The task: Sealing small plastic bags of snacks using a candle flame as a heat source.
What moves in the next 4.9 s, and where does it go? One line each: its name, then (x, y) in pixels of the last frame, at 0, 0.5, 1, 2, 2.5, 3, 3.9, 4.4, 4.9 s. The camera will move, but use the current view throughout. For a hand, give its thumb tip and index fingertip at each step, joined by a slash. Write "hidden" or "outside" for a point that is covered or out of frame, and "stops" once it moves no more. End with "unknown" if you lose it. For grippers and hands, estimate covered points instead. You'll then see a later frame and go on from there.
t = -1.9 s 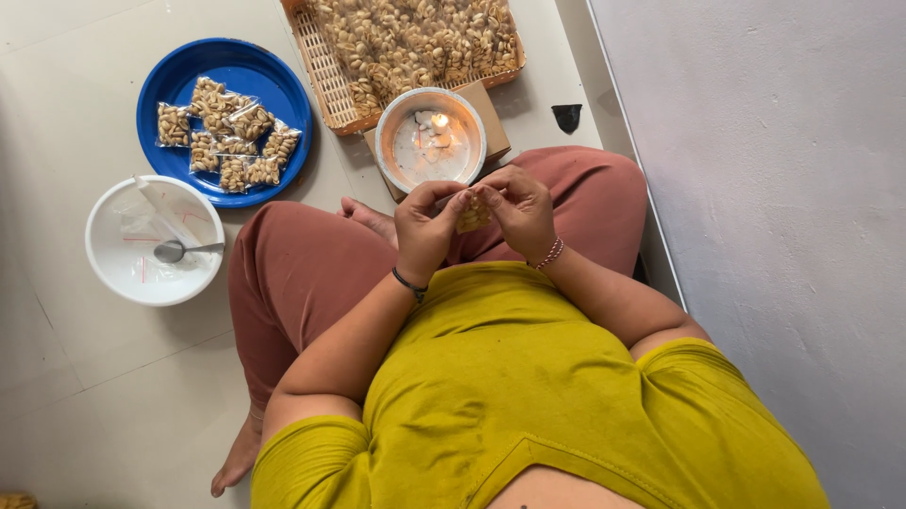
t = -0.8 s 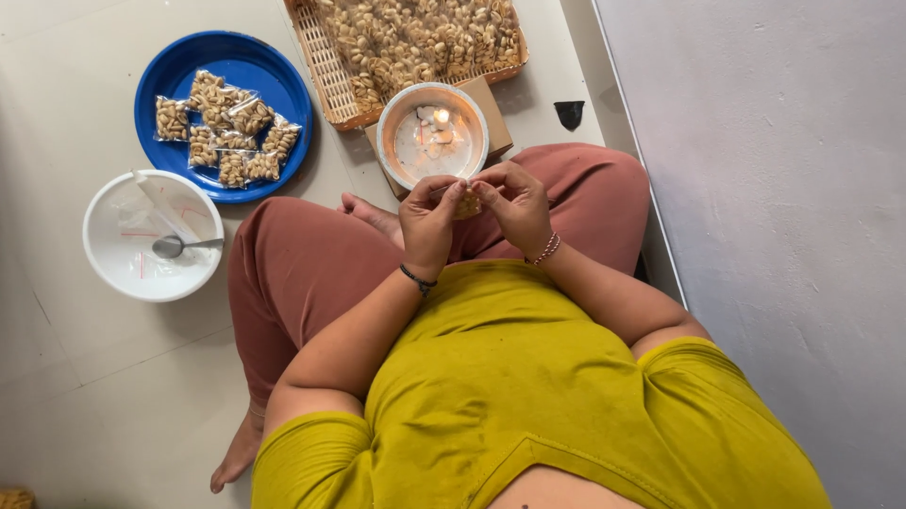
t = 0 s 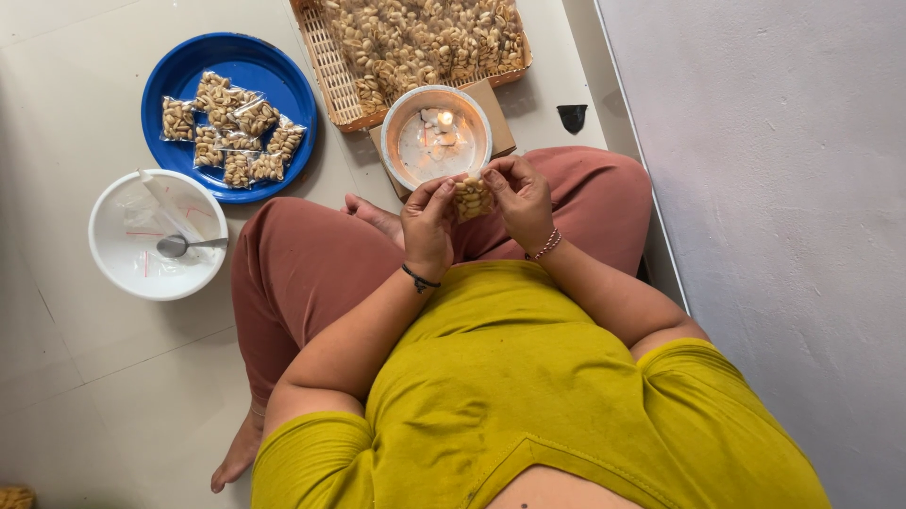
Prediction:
small clear bag of peanuts: (471, 198) (459, 194) (450, 174) (446, 144) (457, 142) (467, 139) (475, 137) (472, 136) (454, 145)
left hand: (448, 181)/(451, 178) (436, 176)/(435, 174) (426, 158)/(423, 163) (418, 132)/(422, 133) (430, 128)/(433, 128) (439, 125)/(442, 124) (448, 124)/(451, 125) (445, 124)/(449, 124) (427, 133)/(432, 134)
right hand: (485, 171)/(483, 171) (467, 164)/(466, 166) (455, 147)/(454, 146) (457, 122)/(458, 126) (470, 119)/(469, 121) (479, 116)/(479, 116) (490, 115)/(488, 116) (486, 114)/(484, 115) (466, 121)/(466, 123)

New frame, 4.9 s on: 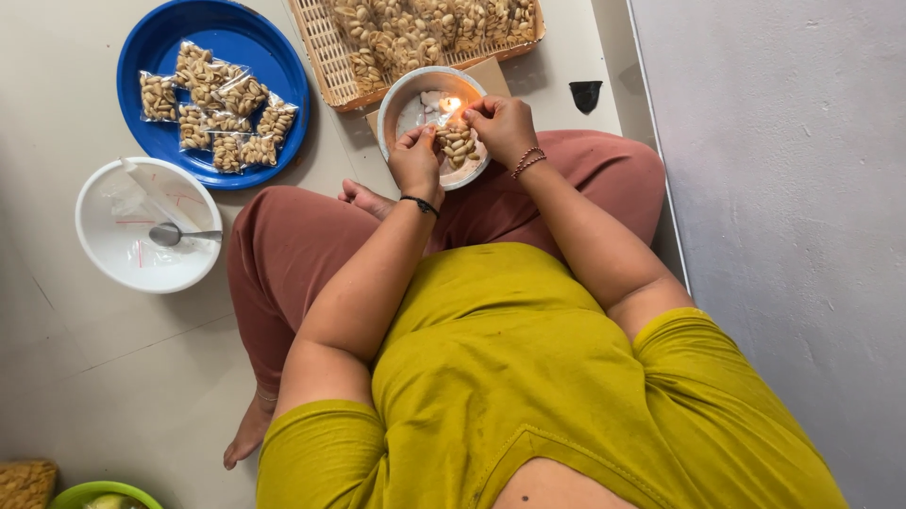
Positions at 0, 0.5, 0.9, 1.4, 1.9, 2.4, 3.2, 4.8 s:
small clear bag of peanuts: (456, 140) (466, 131) (473, 128) (476, 128) (473, 129) (479, 131) (476, 197) (475, 181)
left hand: (427, 127)/(432, 127) (438, 119)/(442, 118) (443, 114)/(446, 115) (448, 114)/(450, 114) (443, 114)/(447, 115) (448, 116)/(451, 116) (464, 188)/(462, 179) (470, 202)/(458, 164)
right hand: (469, 115)/(469, 117) (480, 109)/(479, 108) (487, 105)/(485, 108) (490, 105)/(487, 106) (487, 105)/(485, 107) (492, 108)/(489, 110) (491, 177)/(489, 174) (483, 189)/(486, 143)

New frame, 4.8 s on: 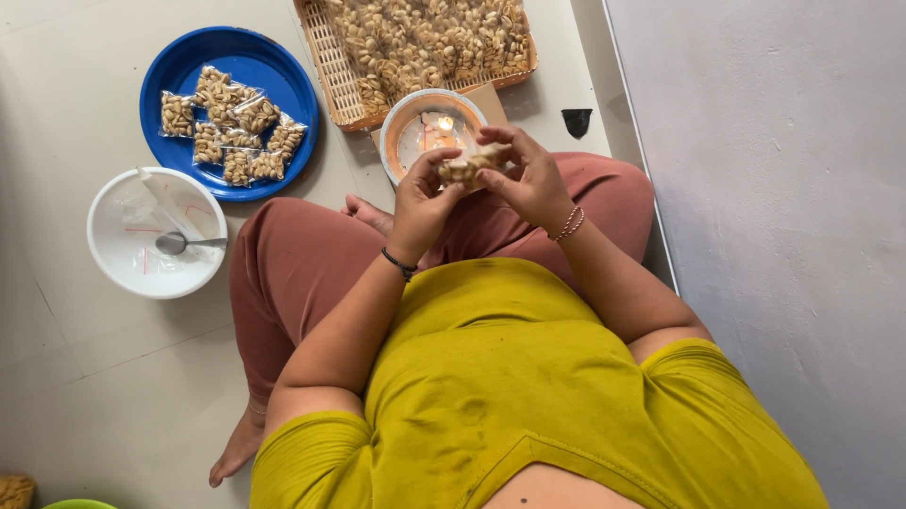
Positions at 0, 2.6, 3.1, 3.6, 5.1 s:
left hand: (467, 187)/(457, 150) (226, 163)/(223, 159) (227, 163)/(225, 160) (222, 175)/(215, 164) (321, 163)/(304, 124)

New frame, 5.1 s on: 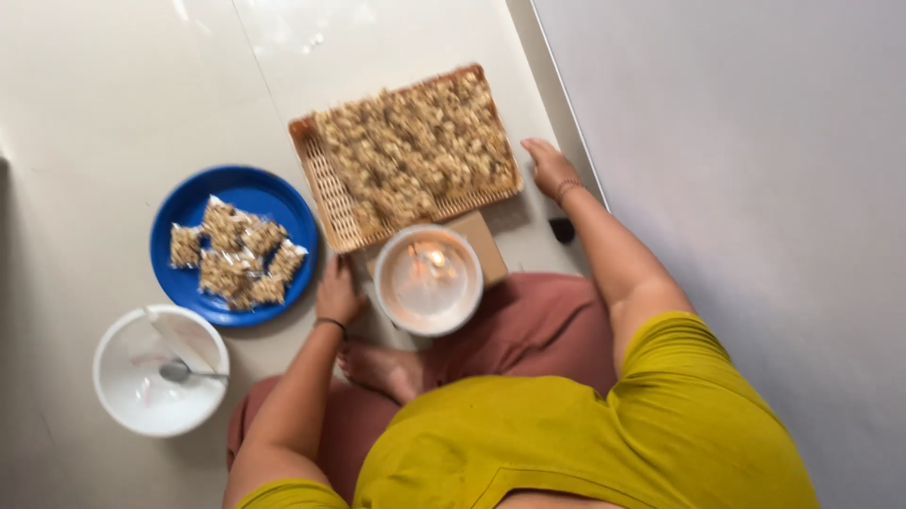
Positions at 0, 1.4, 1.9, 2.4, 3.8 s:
left hand: (363, 299)/(347, 263) (403, 333)/(371, 295) (405, 332)/(378, 297) (401, 352)/(366, 310) (395, 342)/(383, 339)
right hand: (540, 164)/(521, 146) (537, 215)/(523, 182) (541, 218)/(525, 182) (529, 228)/(517, 179) (633, 415)/(631, 398)

